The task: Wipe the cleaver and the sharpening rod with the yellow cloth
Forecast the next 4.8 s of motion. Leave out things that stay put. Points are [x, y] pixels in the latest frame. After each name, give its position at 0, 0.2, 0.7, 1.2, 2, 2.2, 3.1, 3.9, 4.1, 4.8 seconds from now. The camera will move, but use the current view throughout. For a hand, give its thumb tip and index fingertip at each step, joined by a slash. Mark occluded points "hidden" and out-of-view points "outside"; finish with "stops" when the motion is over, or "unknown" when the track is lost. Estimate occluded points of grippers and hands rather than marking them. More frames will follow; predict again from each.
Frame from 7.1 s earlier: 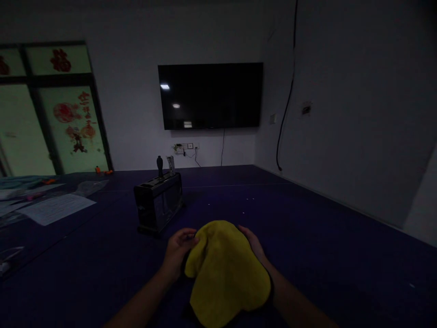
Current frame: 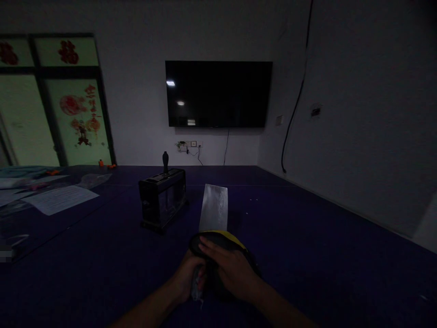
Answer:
yellow cloth with dark backing: [224, 246] [224, 246] [225, 245] [229, 241] [228, 239] [223, 243] [226, 238] [230, 234] [232, 236] [243, 233]
steel cleaver with patterned handle: [213, 220] [211, 221] [202, 222] [202, 225] [207, 226] [211, 220] [222, 215] [208, 227] [208, 227] [220, 233]
left hand: [209, 261]/[200, 273] [207, 258]/[200, 272] [203, 250]/[195, 267] [203, 252]/[201, 254] [206, 259]/[205, 260] [207, 259]/[204, 262] [213, 267]/[211, 265] [207, 259]/[207, 257] [206, 258]/[204, 258] [214, 271]/[211, 267]
right hand: [224, 271]/[196, 247] [224, 270]/[197, 247] [226, 263]/[202, 242] [230, 257]/[209, 233] [229, 253]/[213, 231] [226, 259]/[206, 242] [226, 253]/[204, 233] [236, 246]/[216, 226] [237, 244]/[218, 225] [249, 234]/[232, 213]

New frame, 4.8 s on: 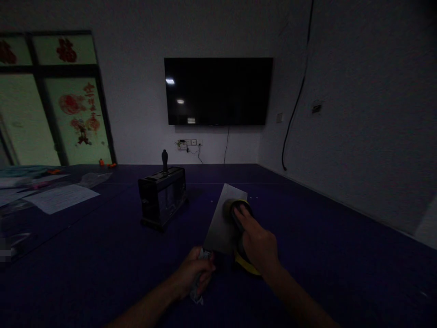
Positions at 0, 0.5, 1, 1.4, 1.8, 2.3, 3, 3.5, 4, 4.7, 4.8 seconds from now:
yellow cloth with dark backing: [243, 230] [231, 236] [240, 222] [238, 225] [235, 230] [250, 218] [250, 218] [240, 229] [228, 236] [231, 228] [233, 227]
steel cleaver with patterned handle: [221, 230] [231, 211] [222, 235] [219, 230] [222, 220] [227, 238] [224, 231] [215, 225] [221, 213] [231, 210] [223, 219]
left hand: [214, 268]/[212, 263] [215, 268]/[212, 267] [217, 274]/[213, 268] [214, 268]/[211, 265] [213, 267]/[211, 263] [219, 280]/[214, 273] [213, 272]/[210, 265] [209, 261]/[209, 257] [211, 263]/[208, 260] [215, 270]/[212, 265] [213, 267]/[212, 262]
right hand: [249, 230]/[233, 210] [229, 249]/[207, 231] [236, 234]/[226, 208] [235, 236]/[225, 212] [233, 242]/[218, 219] [247, 226]/[241, 200] [250, 225]/[242, 200] [240, 236]/[224, 214] [231, 249]/[211, 231] [234, 241]/[215, 220] [236, 240]/[217, 218]

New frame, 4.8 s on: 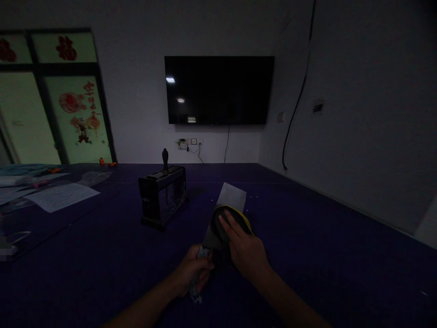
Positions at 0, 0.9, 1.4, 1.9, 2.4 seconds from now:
yellow cloth with dark backing: [232, 227] [229, 232] [247, 216] [247, 218] [234, 235]
steel cleaver with patterned handle: [223, 219] [224, 212] [226, 238] [221, 229] [205, 221]
left hand: [212, 267]/[211, 262] [212, 265]/[210, 262] [216, 280]/[211, 271] [211, 268]/[208, 264] [203, 252]/[202, 251]
right hand: [235, 240]/[217, 218] [235, 243]/[214, 224] [250, 224]/[236, 201] [248, 227]/[235, 203] [233, 243]/[215, 226]

